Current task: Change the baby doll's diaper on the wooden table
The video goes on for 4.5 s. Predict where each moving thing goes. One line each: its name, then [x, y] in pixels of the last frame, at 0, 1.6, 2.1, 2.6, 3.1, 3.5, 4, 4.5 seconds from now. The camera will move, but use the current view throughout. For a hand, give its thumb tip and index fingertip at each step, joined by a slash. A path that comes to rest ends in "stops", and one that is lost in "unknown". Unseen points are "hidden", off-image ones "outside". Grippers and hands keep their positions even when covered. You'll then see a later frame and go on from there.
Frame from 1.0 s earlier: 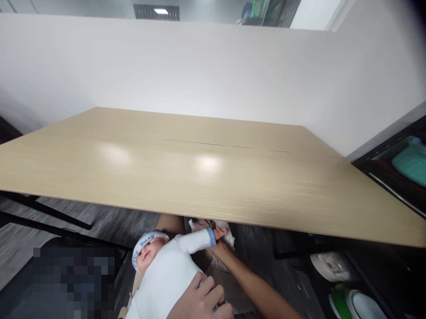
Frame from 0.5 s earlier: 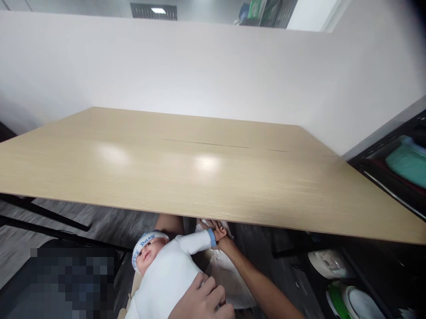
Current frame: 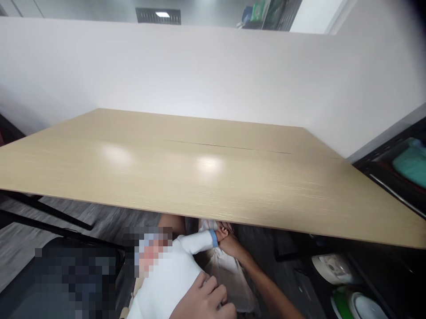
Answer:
baby doll in white outfit: [173, 288] outside [243, 261] [231, 225] [225, 171] [222, 150] [221, 135] [222, 135]
left hand: [231, 299]/[223, 307] [146, 294]/[126, 276] [190, 215]/[195, 193] [188, 204]/[190, 192] [190, 166]/[184, 163] [193, 150]/[188, 145] [194, 139]/[189, 134] [187, 139]/[183, 136]
right hand: [210, 229]/[209, 220] [254, 282]/[239, 251] [269, 215]/[265, 204] [266, 209]/[264, 203] [253, 174]/[254, 174] [246, 155]/[246, 153] [241, 142]/[244, 140] [252, 146]/[256, 141]

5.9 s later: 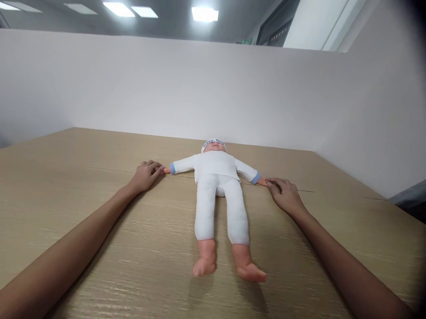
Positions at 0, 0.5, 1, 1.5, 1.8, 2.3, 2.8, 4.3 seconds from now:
left hand: [162, 167]/[162, 169] [162, 168]/[163, 169] [161, 178]/[159, 172] [158, 220]/[154, 201] outside outside unknown
right hand: [269, 183]/[265, 181] [269, 182]/[264, 180] [269, 190]/[271, 182] [272, 242]/[272, 223] outside outside unknown

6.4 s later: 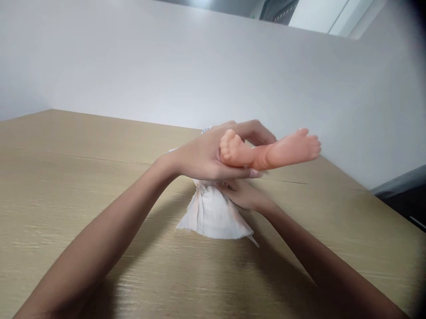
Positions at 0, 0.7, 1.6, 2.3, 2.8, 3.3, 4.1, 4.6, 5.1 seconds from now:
baby doll in white outfit: [223, 155] [228, 173] [220, 169] [223, 162] [223, 162] [218, 167] [214, 186] stops
white diaper with orange print: hidden [220, 218] [220, 218] [224, 191] [215, 168] [217, 188] [221, 217] [215, 223] [216, 224]
left hand: [258, 175]/[275, 152] [214, 221]/[227, 200] [182, 218]/[200, 220] [203, 179]/[203, 182] [205, 146]/[204, 150] [206, 164]/[200, 169] [236, 187]/[235, 183] [246, 209]/[240, 190] [243, 210]/[239, 190]

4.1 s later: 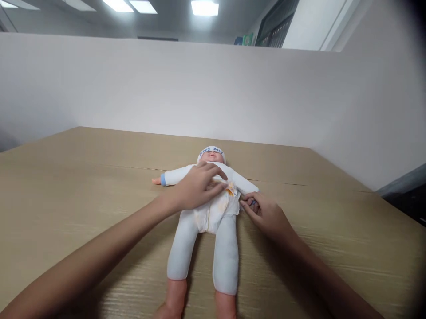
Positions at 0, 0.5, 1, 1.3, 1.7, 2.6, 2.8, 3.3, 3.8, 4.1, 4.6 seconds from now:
white diaper with orange print: [214, 211] [210, 217] [209, 217] [208, 218] [209, 208] [204, 213] [204, 212] [205, 212] [206, 209] [207, 205] [207, 210]
left hand: [225, 184]/[225, 181] [236, 205]/[232, 189] [234, 205]/[231, 189] [232, 205]/[229, 190] [216, 184]/[218, 174] [179, 199]/[167, 197] [175, 196]/[162, 199] [199, 177]/[194, 188] [195, 177]/[191, 182] [190, 177]/[187, 176] [197, 238]/[195, 235]
right hand: [243, 203]/[243, 202] [242, 205]/[255, 216] [231, 189]/[239, 200] [227, 191]/[229, 192] [230, 209]/[222, 188] [187, 189]/[189, 190] [188, 191]/[189, 188] [185, 186]/[187, 171] [194, 178]/[189, 169] [206, 174]/[197, 167] [219, 243]/[220, 247]

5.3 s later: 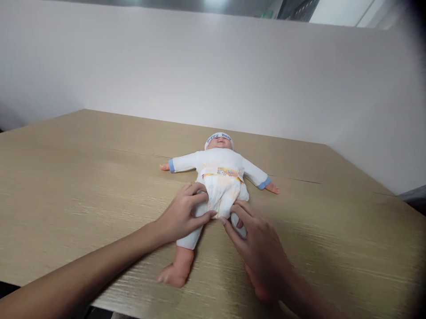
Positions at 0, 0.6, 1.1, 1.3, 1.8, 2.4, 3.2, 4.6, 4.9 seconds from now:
baby doll in white outfit: [220, 172] [220, 172] [220, 172] [220, 172] [220, 172] [220, 172] [220, 174] hidden outside
white diaper with orange print: [221, 191] [220, 194] [220, 197] [220, 196] [220, 196] [220, 196] [221, 194] hidden outside
left hand: [216, 212]/[206, 211] [213, 208]/[200, 196] [212, 209]/[207, 205] [214, 206]/[207, 205] [216, 205]/[210, 207] [209, 192]/[201, 204] [192, 168]/[190, 155] outside outside
right hand: [225, 217]/[227, 222] [230, 210]/[242, 204] [234, 213]/[235, 214] [230, 215]/[232, 214] [228, 213]/[234, 222] [232, 207]/[234, 215] [248, 176]/[252, 164] outside outside

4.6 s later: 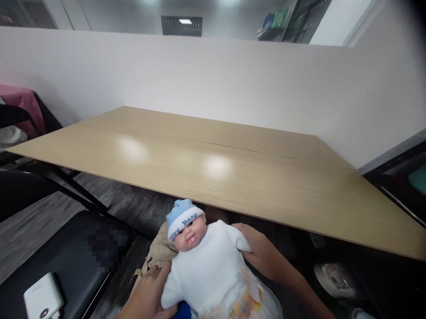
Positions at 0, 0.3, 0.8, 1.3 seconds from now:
baby doll in white outfit: [220, 279] [207, 266] [209, 263] [211, 263]
white diaper with orange print: [246, 303] [230, 288] [232, 289] [232, 291]
left hand: [170, 299]/[179, 275] [174, 290]/[175, 272] [226, 283]/[231, 266] [224, 271]/[222, 269]
right hand: [237, 243]/[225, 229] [226, 249]/[219, 237] [231, 254]/[228, 260] [234, 240]/[230, 241]

